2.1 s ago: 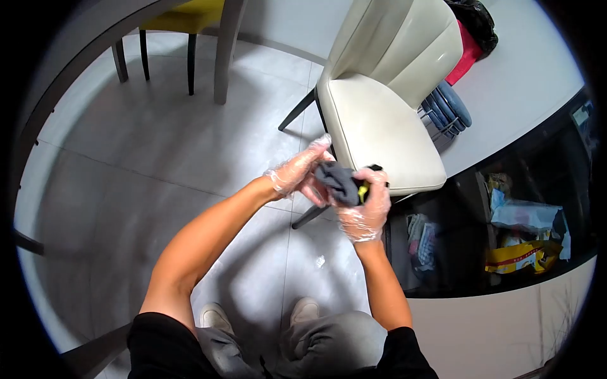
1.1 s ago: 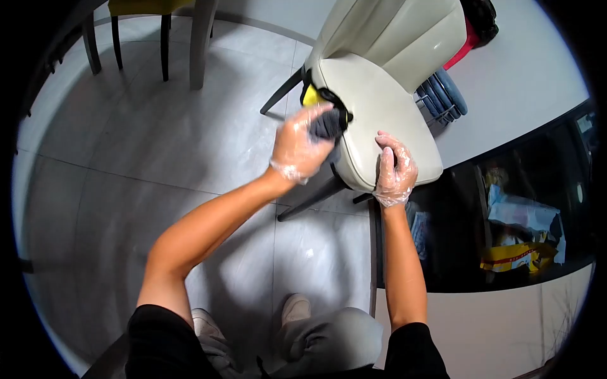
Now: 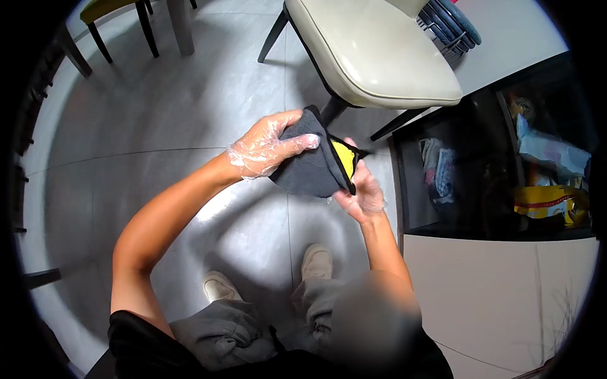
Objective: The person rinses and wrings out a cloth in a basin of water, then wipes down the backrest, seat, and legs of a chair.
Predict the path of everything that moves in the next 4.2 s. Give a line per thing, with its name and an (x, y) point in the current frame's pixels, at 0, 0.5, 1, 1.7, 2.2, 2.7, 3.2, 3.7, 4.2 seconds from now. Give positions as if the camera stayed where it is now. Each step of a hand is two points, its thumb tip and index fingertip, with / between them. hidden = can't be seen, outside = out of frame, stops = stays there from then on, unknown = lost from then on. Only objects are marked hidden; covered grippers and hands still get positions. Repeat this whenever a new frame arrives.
gray and yellow cloth: (318, 159) (326, 166) (332, 114) (333, 104) (308, 129) (293, 150) (334, 147) (365, 180) (355, 174)
cream chair with black legs: (377, 40) (377, 40) (377, 40) (377, 40) (377, 40) (377, 40) (377, 40) (356, 56) (336, 49)
left hand: (319, 141)/(315, 140) (333, 170)/(337, 149) (298, 107)/(295, 103) (321, 92)/(326, 81) (300, 128)/(303, 119) (288, 145)/(290, 137) (356, 133)/(347, 111) (275, 110)/(276, 93) (275, 176)/(271, 166)
right hand: (364, 178)/(344, 142) (302, 197)/(335, 135) (364, 125)/(373, 114) (320, 90)/(329, 83) (295, 130)/(310, 121) (284, 151)/(296, 143) (315, 135)/(334, 128) (384, 172)/(382, 163) (377, 175)/(367, 166)

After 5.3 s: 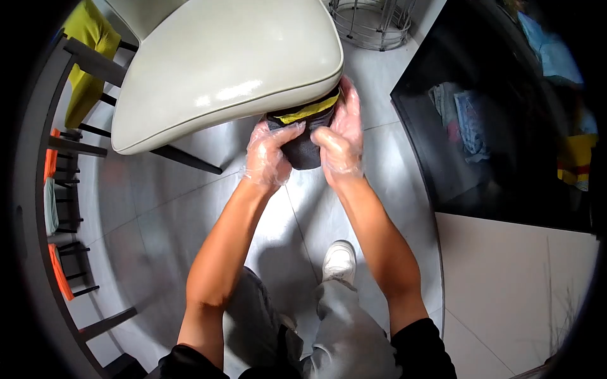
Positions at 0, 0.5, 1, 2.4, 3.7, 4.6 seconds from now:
gray and yellow cloth: (303, 128) (312, 103) (318, 127) (281, 103) (254, 150) hidden
cream chair with black legs: (228, 62) (228, 62) (228, 62) (160, 81) (173, 34) (94, 42)
left hand: (304, 125)/(303, 106) (290, 113)/(283, 97) (312, 135)/(297, 123) (173, 195)/(164, 194) (217, 138)/(208, 126) (31, 170)/(56, 123)
right hand: (317, 131)/(339, 74) (284, 95)/(313, 73) (300, 123)/(317, 107) (287, 100)/(282, 62) (254, 146)/(245, 131) unknown

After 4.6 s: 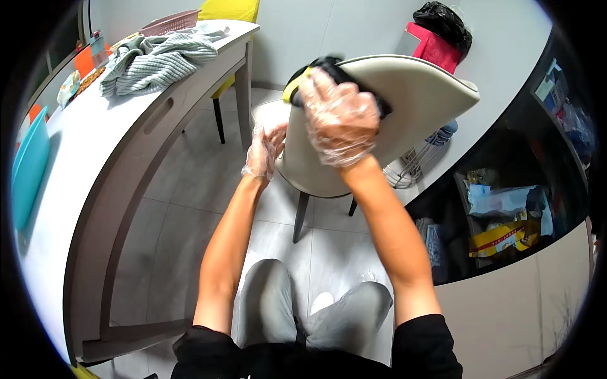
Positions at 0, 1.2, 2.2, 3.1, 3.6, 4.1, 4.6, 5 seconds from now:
gray and yellow cloth: (322, 78) (432, 50) (508, 79) (363, 180) (421, 17) (336, 177) (412, 28) (343, 168)
cream chair with black legs: (356, 142) (359, 141) (333, 130) (363, 135) (324, 117) (338, 114) (330, 118) (342, 110)
left hand: (257, 122)/(285, 124) (387, 67)/(383, 56) (311, 26)/(314, 31) (429, 64)/(413, 59) (380, 32)/(376, 27) (399, 41)/(381, 41) (391, 33)/(371, 38) (395, 32)/(373, 38)
right hand: (319, 98)/(310, 79) (423, 69)/(444, 46) (502, 88)/(530, 86) (365, 175)/(368, 180) (396, 34)/(444, 16) (334, 174)/(343, 179) (398, 30)/(430, 24) (338, 164)/(349, 167)

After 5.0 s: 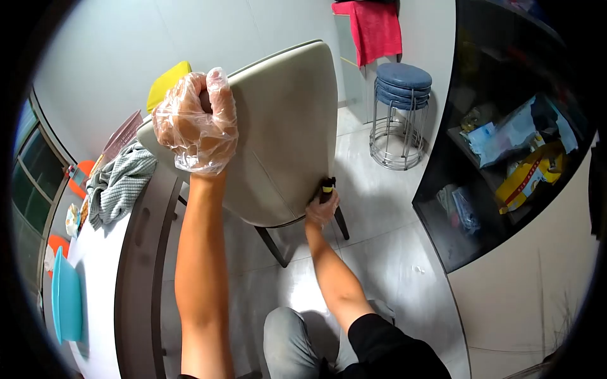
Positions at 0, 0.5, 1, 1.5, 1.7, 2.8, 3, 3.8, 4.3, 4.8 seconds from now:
gray and yellow cloth: (326, 189) (275, 26) (332, 188) (314, 41) (327, 77) (338, 256) (355, 273) (342, 253) (335, 260) (337, 257)
cream chair with black legs: (270, 152) (250, 150) (261, 147) (251, 148) (251, 141) (328, 186) (328, 200) stops
left hand: (216, 71)/(213, 89) (171, 90)/(185, 99) (180, 89)/(188, 95) (176, 89)/(188, 95) (178, 89)/(189, 89) (378, 173)/(387, 155) (359, 248)/(362, 239) (345, 266)/(328, 261) (337, 262)/(331, 258) (323, 259)/(318, 254)
right hand: (319, 188)/(332, 185) (258, 41)/(290, 15) (325, 183)/(332, 188) (302, 55)/(322, 36) (320, 87)/(331, 73) (336, 251)/(335, 249) (355, 246)/(348, 242) (350, 242)/(343, 235) (338, 253)/(333, 243) (348, 258)/(346, 252)

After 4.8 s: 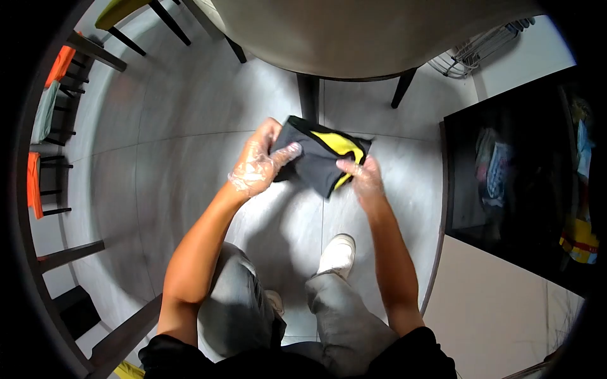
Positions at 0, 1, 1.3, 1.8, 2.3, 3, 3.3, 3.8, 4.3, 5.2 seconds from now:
gray and yellow cloth: (321, 155) (311, 81) (309, 80) (308, 139) (341, 144) (390, 154) (386, 163) (396, 92) (327, 64) (318, 102)
cream chair with black legs: (346, 33) (346, 33) (346, 33) (346, 33) (346, 33) (233, 18) (205, 30) stops
left hand: (293, 151)/(288, 138) (282, 70)/(297, 65) (288, 74)/(292, 59) (300, 136)/(300, 132) (325, 121)/(307, 96) (226, 109)/(214, 97) (260, 161)/(262, 162) (317, 115)/(306, 113) (302, 82)/(293, 71) (315, 115)/(311, 107)
right hand: (340, 164)/(338, 149) (284, 71)/(302, 63) (285, 74)/(296, 66) (298, 136)/(308, 133) (305, 149)/(315, 140) (395, 159)/(400, 159) (398, 163)/(405, 154) (381, 100)/(382, 89) (308, 71)/(325, 53) (308, 102)/(324, 94)

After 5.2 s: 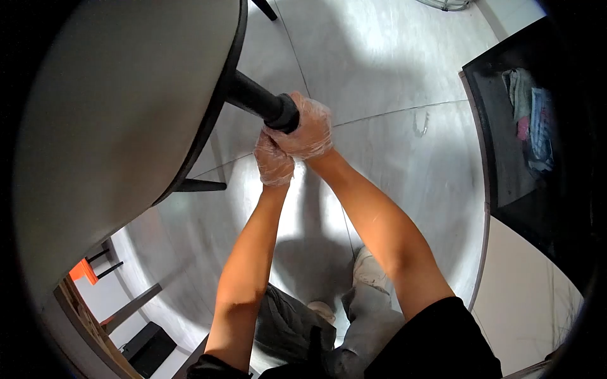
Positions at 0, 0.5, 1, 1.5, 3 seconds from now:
gray and yellow cloth: (284, 115) (312, 132) (313, 135) (367, 168) hidden
left hand: (288, 130)/(283, 120) (303, 145)/(302, 137) (291, 180)/(276, 156) (154, 213)/(124, 208) unknown
right hand: (267, 125)/(282, 107) (298, 142)/(308, 126) (314, 150)/(321, 126) (359, 177)/(375, 168) unknown

